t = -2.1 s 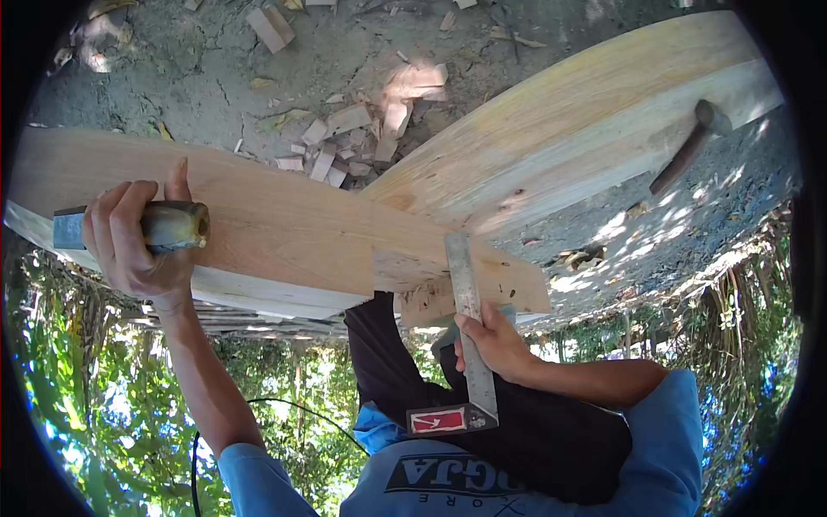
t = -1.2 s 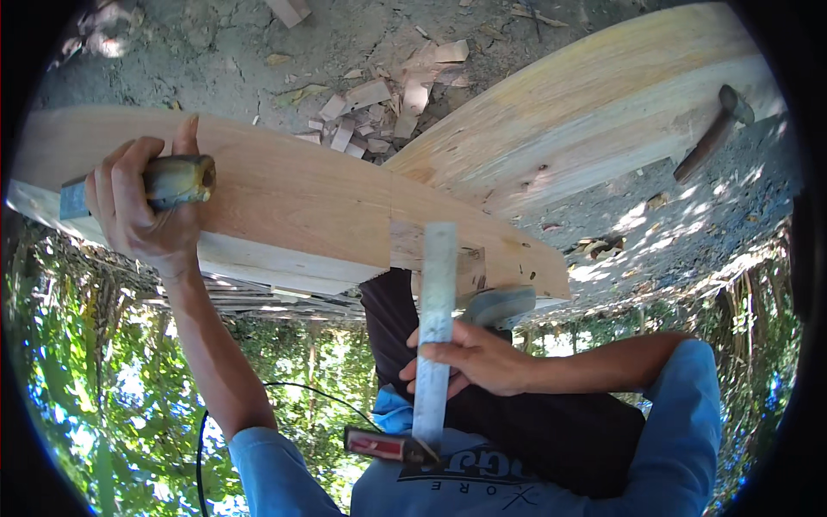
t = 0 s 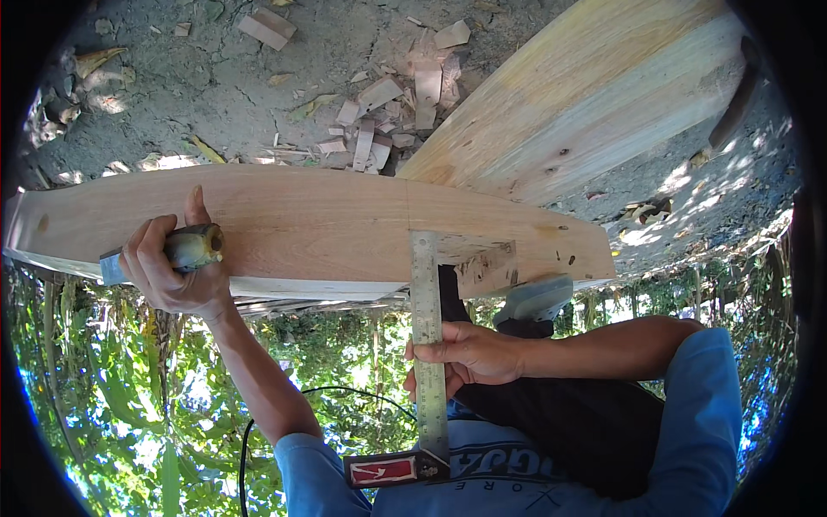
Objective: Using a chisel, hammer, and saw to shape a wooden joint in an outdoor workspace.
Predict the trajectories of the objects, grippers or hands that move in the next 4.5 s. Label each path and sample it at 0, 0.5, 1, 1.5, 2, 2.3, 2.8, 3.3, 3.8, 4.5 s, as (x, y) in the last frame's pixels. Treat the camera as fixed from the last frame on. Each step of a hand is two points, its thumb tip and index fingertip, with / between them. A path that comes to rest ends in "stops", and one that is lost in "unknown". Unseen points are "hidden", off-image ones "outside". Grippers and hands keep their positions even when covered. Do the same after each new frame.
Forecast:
wide chisel with wooden handle: (165, 253) (163, 252) (164, 253) (164, 257) (155, 246) (156, 209) (468, 237) (474, 187) (486, 196) hidden
metal try square with red label: (429, 368) (427, 368) (427, 367) (431, 367) (694, 358) (689, 250) (715, 303) (723, 304) stops
hammer with dark wooden handle: (740, 100) (740, 100) (740, 100) (740, 100) (740, 100) (740, 100) (740, 100) (707, 75) (735, 122) (733, 120)
left hand: (199, 188)/(170, 218) (200, 186)/(171, 218) (198, 189)/(170, 217) (202, 186)/(170, 220) (200, 185)/(177, 207) (210, 163)/(186, 173) (606, 184)/(503, 145) (519, 93)/(491, 127) (548, 109)/(510, 133) unknown
right hand: (421, 346)/(406, 354) (419, 345)/(406, 354) (418, 346)/(405, 352) (420, 346)/(407, 354) (657, 100)/(634, 90) (647, 59)/(623, 60) (649, 90)/(640, 112) (698, 26)/(713, 24) unknown

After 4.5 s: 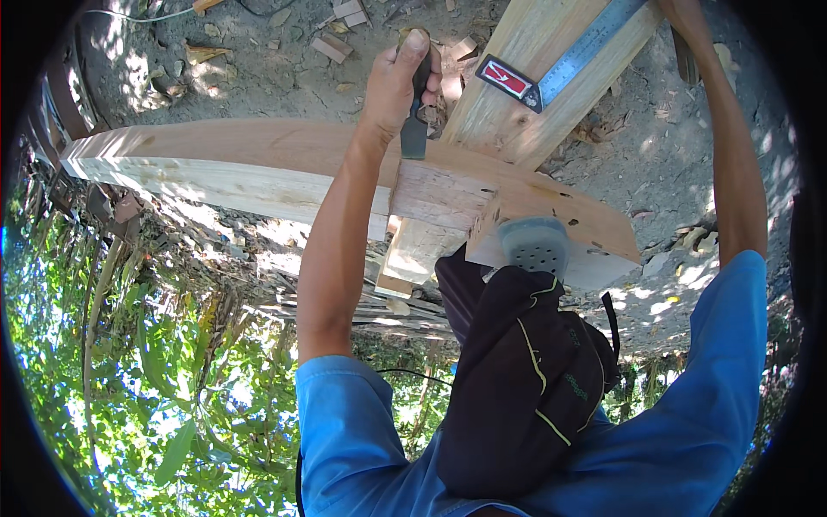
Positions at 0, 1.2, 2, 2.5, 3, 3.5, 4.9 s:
wide chisel with wooden handle: hidden (432, 107) (432, 104) (426, 104) (415, 112) (426, 103) (378, 92)
hammer with dark wooden handle: (682, 32) (595, 63) (566, 54) (697, 44) (641, 42) (645, 41) (605, 83)
right hand: outside (555, 51)/(543, 28) (515, 42)/(523, 28) unknown

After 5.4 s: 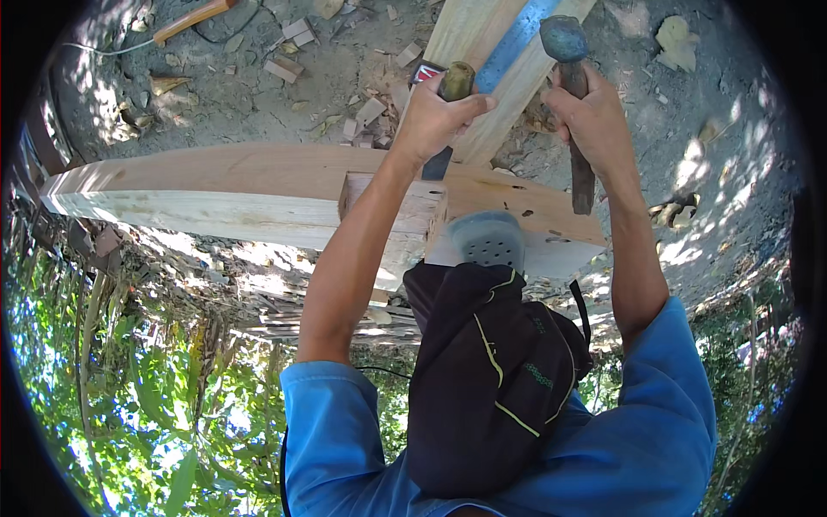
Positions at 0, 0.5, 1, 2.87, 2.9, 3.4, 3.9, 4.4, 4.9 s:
wide chisel with wooden handle: (446, 125) (458, 129) (459, 128) (466, 141) (463, 144) (449, 159) (433, 113) (433, 129) (435, 130)
hammer with dark wooden handle: (576, 106) (571, 119) (568, 120) (542, 132) (541, 132) (527, 143) (598, 127) (577, 151) (580, 146)
left hand: (494, 103)/(475, 103) (509, 110)/(490, 114) (511, 111)/(491, 113) (518, 128)/(502, 120) (515, 132)/(499, 122) (494, 139)/(484, 129) (485, 95)/(464, 97) (487, 114)/(466, 116) (487, 119)/(470, 116)
right hand: (551, 93)/(561, 97) (544, 108)/(551, 111) (543, 110)/(552, 113) (589, 111)/(588, 98) (526, 143)/(529, 123) (515, 151)/(521, 130) (571, 120)/(582, 119) (555, 149)/(561, 145) (558, 143)/(561, 136)

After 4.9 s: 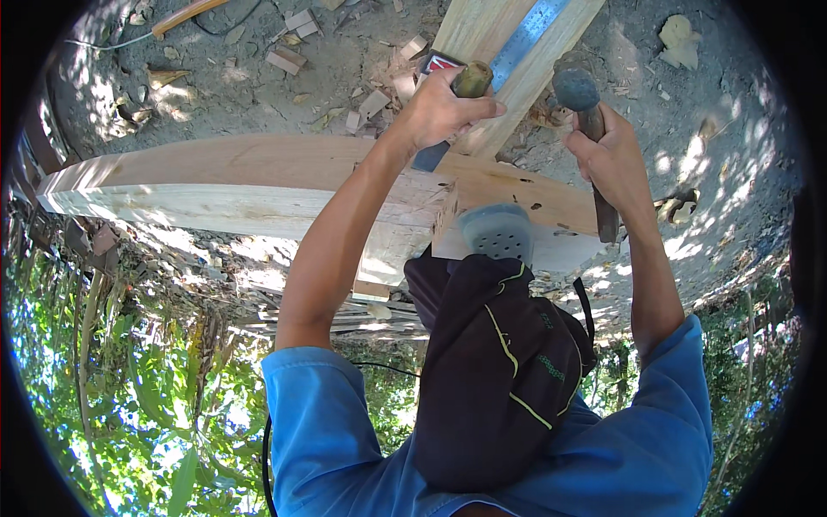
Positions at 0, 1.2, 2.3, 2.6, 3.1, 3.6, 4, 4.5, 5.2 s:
wide chisel with wooden handle: (448, 120) (443, 119) (433, 127) (403, 194) (392, 138) (445, 120) (457, 124) (464, 128) (468, 137)
hammer with dark wooden handle: (593, 140) (589, 109) (538, 113) (591, 100) (590, 107) (575, 113) (585, 117) (630, 81) (534, 122)
left hand: (500, 111)/(483, 108) (496, 115)/(478, 111) (476, 116)/(463, 115) (453, 203)/(437, 198) (411, 98)/(405, 111) (490, 93)/(472, 102) (502, 102)/(481, 113) (509, 108)/(492, 115) (512, 115)/(492, 115)
right hand: (571, 137)/(573, 130) (559, 96)/(578, 92) (522, 114)/(526, 100) (567, 99)/(574, 96) (567, 106)/(577, 102) (556, 114)/(563, 108) (561, 113)/(574, 111) (589, 67)/(601, 69) (534, 115)/(544, 94)

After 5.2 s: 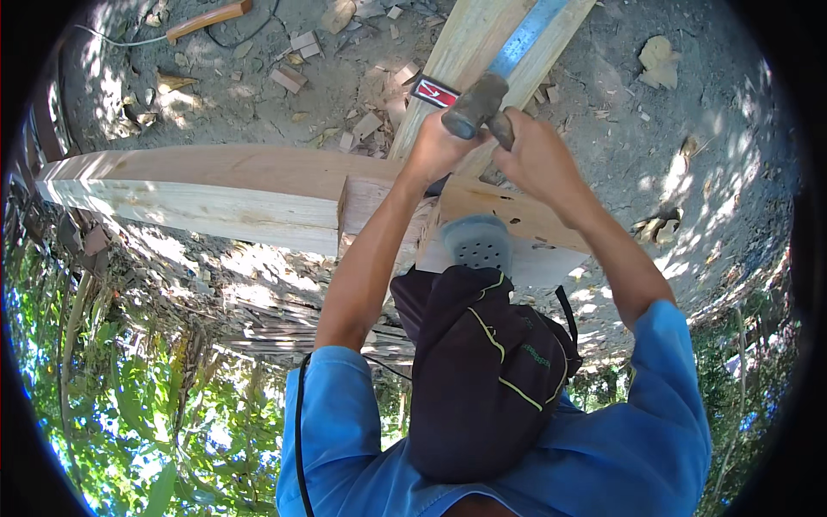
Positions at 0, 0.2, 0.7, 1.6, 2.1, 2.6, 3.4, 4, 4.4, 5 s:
wide chisel with wooden handle: (450, 155) (446, 155) (426, 155) (412, 153) (451, 145) (440, 144) (423, 140) (421, 134) (420, 136) (419, 157)
hammer with dark wooden handle: (509, 140) (549, 111) (524, 117) (585, 198) (592, 203) (597, 191) (546, 143) (571, 117) (561, 81) (631, 146)
left hand: (490, 135)/(472, 135) (485, 144)/(471, 142) (459, 123)/(449, 132) (470, 138)/(448, 126) (509, 126)/(490, 118) (493, 120)/(474, 109) (462, 107)/(442, 99) (459, 102)/(440, 94) (452, 104)/(433, 95) (470, 135)/(446, 131)
right hand: (509, 133)/(519, 115) (527, 109)/(529, 96) (504, 120)/(507, 113) (569, 188)/(575, 186) (572, 190)/(580, 188) (573, 177)/(582, 174) (509, 144)/(519, 125) (541, 109)/(550, 95) (564, 47)/(562, 41) (606, 116)/(620, 111)

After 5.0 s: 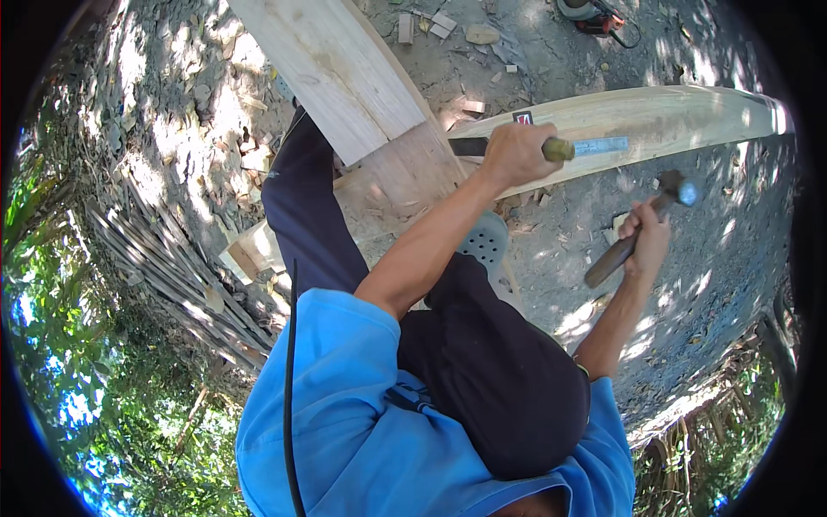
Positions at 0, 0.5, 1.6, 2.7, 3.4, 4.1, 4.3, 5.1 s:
wide chisel with wooden handle: (510, 147) (505, 131) (499, 130) (497, 117) (490, 109) (502, 107) (476, 110) (481, 109)
hammer with dark wooden handle: (642, 224) (641, 232) (722, 210) (643, 215) (742, 217) (673, 149) (577, 148) (736, 182)
left hand: (560, 161)/(547, 147) (554, 139)/(544, 123) (557, 137)/(546, 120) (548, 123)/(539, 108) (544, 108)/(529, 93) (536, 105)/(523, 87) (524, 106)/(511, 88) (528, 105)/(515, 90)
right hand: (639, 201)/(646, 204) (634, 211)/(641, 214) (704, 202)/(701, 195) (635, 192)/(642, 194) (752, 185)/(754, 195) (675, 135)/(674, 132) (567, 127)/(574, 130) (724, 154)/(719, 151)

